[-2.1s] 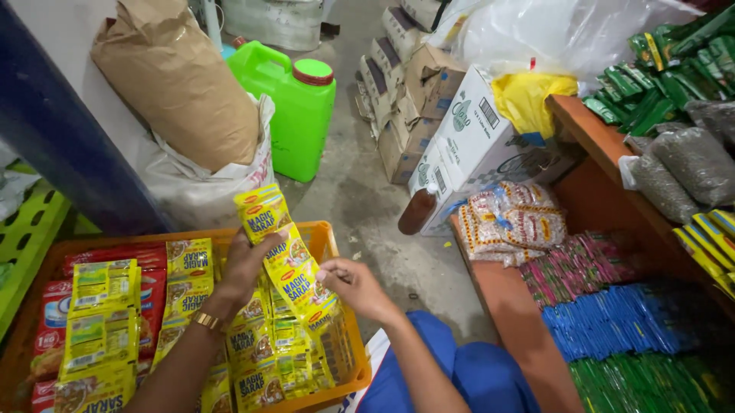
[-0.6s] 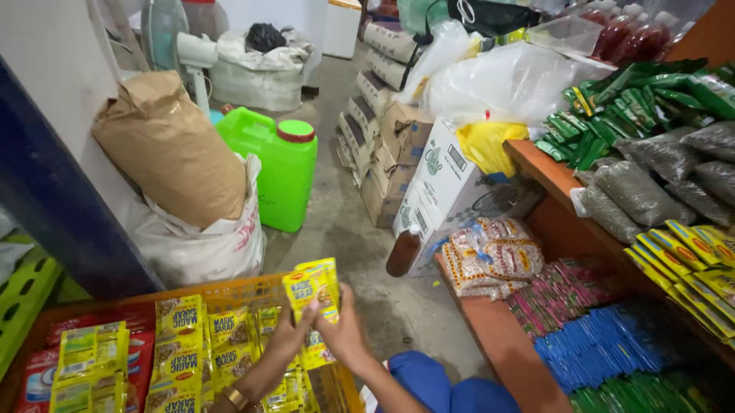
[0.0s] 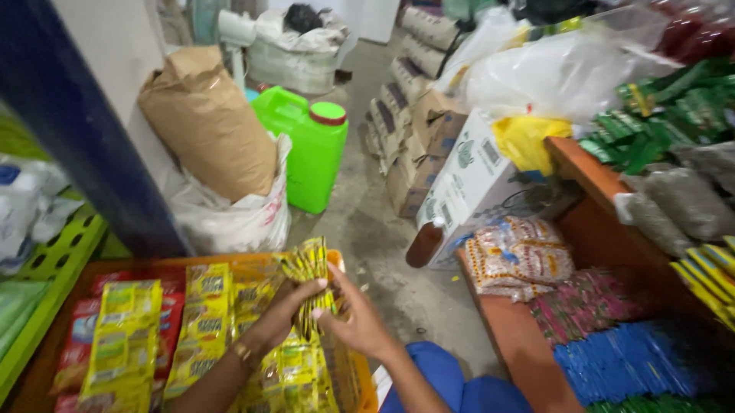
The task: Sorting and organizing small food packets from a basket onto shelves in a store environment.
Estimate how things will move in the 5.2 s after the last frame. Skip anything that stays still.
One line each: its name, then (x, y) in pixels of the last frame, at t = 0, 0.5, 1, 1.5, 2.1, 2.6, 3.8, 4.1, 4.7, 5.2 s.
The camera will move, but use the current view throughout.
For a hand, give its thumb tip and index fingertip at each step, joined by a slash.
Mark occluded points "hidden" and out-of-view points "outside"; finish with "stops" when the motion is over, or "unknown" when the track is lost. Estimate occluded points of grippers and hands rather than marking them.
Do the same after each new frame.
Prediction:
bunch of yellow Magic Sarap sachets: (309, 287) (336, 318) (344, 315) (337, 318) (327, 300) (330, 297) (328, 296) stops
left hand: (321, 282)/(330, 266) (343, 327)/(354, 314) (353, 329)/(358, 295) (353, 327)/(352, 279) (330, 292)/(341, 280) (328, 289)/(339, 288) (332, 285)/(345, 281) (332, 283)/(342, 279) stops
right hand: (317, 312)/(334, 263) (328, 301)/(349, 260) (328, 303)/(349, 260) (345, 287)/(342, 260) (349, 283)/(351, 259) (360, 274)/(352, 271) (347, 287)/(348, 264) (347, 286)/(351, 257) (338, 291)/(349, 255) (347, 290)/(343, 274)

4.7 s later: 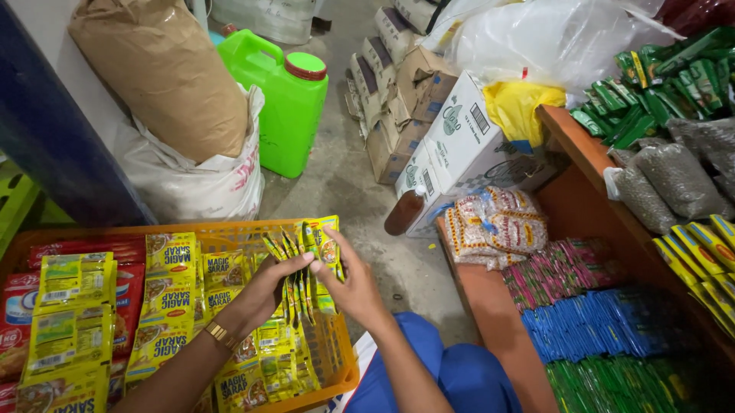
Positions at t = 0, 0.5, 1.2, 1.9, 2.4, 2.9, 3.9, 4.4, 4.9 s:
bunch of yellow Magic Sarap sachets: (302, 268) (303, 265) (304, 265) (303, 266) (306, 263) (304, 265) (300, 276) (291, 280) (293, 282)
left hand: (307, 257)/(318, 247) (304, 253)/(316, 247) (306, 255)/(317, 248) (305, 254)/(315, 247) (309, 255)/(319, 246) (315, 266)/(319, 255) (308, 261)/(322, 257) (309, 267)/(323, 266) (308, 270)/(320, 271)
right hand: (313, 265)/(325, 226) (323, 263)/(318, 247) (310, 271)/(315, 261) (302, 283)/(311, 264) (313, 277)/(314, 266) (302, 287)/(317, 270) (324, 262)/(322, 238) (317, 265)/(318, 242) (314, 267)/(317, 235)

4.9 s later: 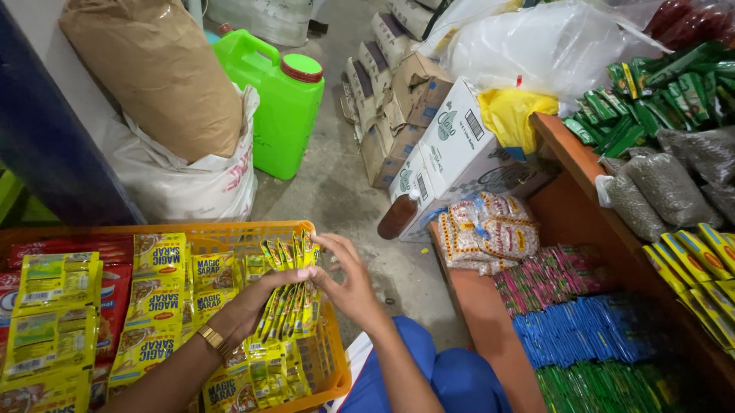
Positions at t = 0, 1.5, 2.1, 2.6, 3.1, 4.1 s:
bunch of yellow Magic Sarap sachets: (288, 285) (300, 301) (315, 291) (308, 268) (304, 266) outside
left hand: (303, 272)/(316, 273) (302, 265)/(323, 280) (309, 297)/(328, 279) (319, 284)/(326, 264) (343, 289)/(346, 261) outside
right hand: (310, 270)/(313, 237) (315, 287)/(327, 252) (358, 242)/(349, 231) (335, 250)/(325, 239) (321, 268)/(348, 231) outside

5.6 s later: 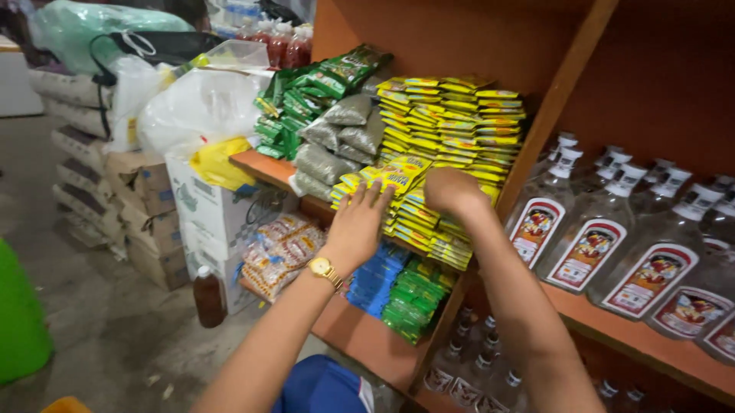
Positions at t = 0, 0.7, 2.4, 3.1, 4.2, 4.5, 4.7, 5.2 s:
bunch of yellow Magic Sarap sachets: (385, 180) (323, 200) (323, 200) hidden hidden hidden hidden hidden
right hand: (429, 182)/(436, 182) (201, 297)/(189, 282) outside outside outside outside outside/(58, 412) outside

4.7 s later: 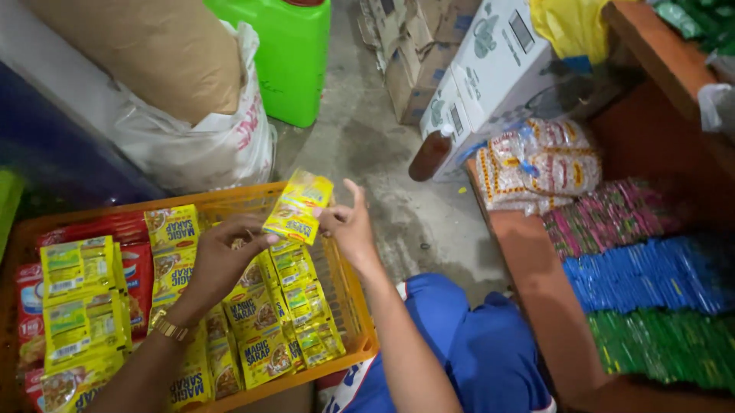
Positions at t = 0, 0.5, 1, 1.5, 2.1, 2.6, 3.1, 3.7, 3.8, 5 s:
bunch of yellow Magic Sarap sachets: (299, 208) (289, 225) (293, 228) (306, 217) (320, 222) (317, 215) (285, 242) (281, 243) (281, 246) (341, 209)
left hand: (275, 241)/(269, 234) (268, 233)/(262, 230) (271, 233)/(272, 224) (288, 247)/(289, 232) (289, 263)/(286, 257) (286, 243)/(284, 264) (237, 215)/(256, 221) (262, 222)/(271, 223) (264, 223)/(271, 221) (304, 271)/(303, 267)
right hand: (318, 211)/(345, 182) (294, 237)/(293, 209) (297, 236)/(296, 218) (320, 212)/(314, 206) (344, 206)/(339, 197) (337, 209)/(331, 199) (305, 254)/(299, 246) (317, 272)/(298, 259) (316, 270)/(297, 259) (359, 192)/(349, 187)

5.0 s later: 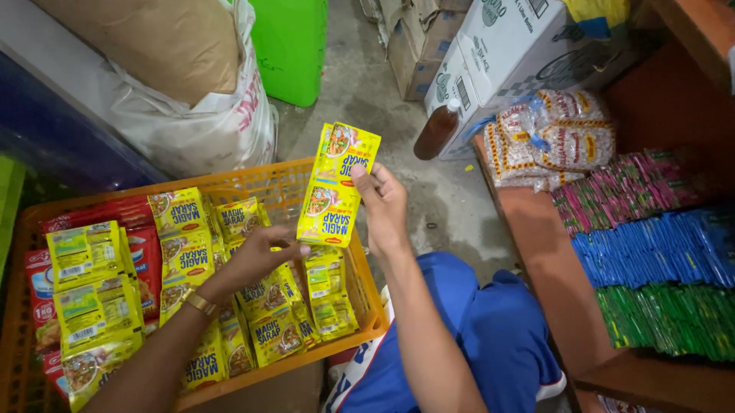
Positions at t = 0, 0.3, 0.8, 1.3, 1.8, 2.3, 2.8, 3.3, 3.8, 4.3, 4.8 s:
bunch of yellow Magic Sarap sachets: (338, 186) (333, 192) (314, 219) (308, 238) (304, 240) (305, 235) (310, 247) (312, 228) (315, 220) (303, 217) (285, 215)
left hand: (307, 252)/(305, 248) (291, 237)/(287, 237) (280, 220)/(288, 213) (286, 223)/(297, 216) (290, 232)/(297, 215) (283, 229)/(293, 208) (282, 230)/(275, 210) (284, 230)/(294, 231) (299, 255)/(311, 238) (301, 236)/(306, 226) (287, 222)/(294, 206)
right hand: (358, 169)/(347, 164) (356, 173)/(343, 177) (324, 199)/(321, 195) (312, 222)/(320, 215) (301, 228)/(308, 216) (313, 206)/(306, 201) (317, 210)/(302, 209) (319, 203)/(306, 199) (319, 195)/(317, 189) (321, 187)/(329, 183) (299, 206)/(306, 204)

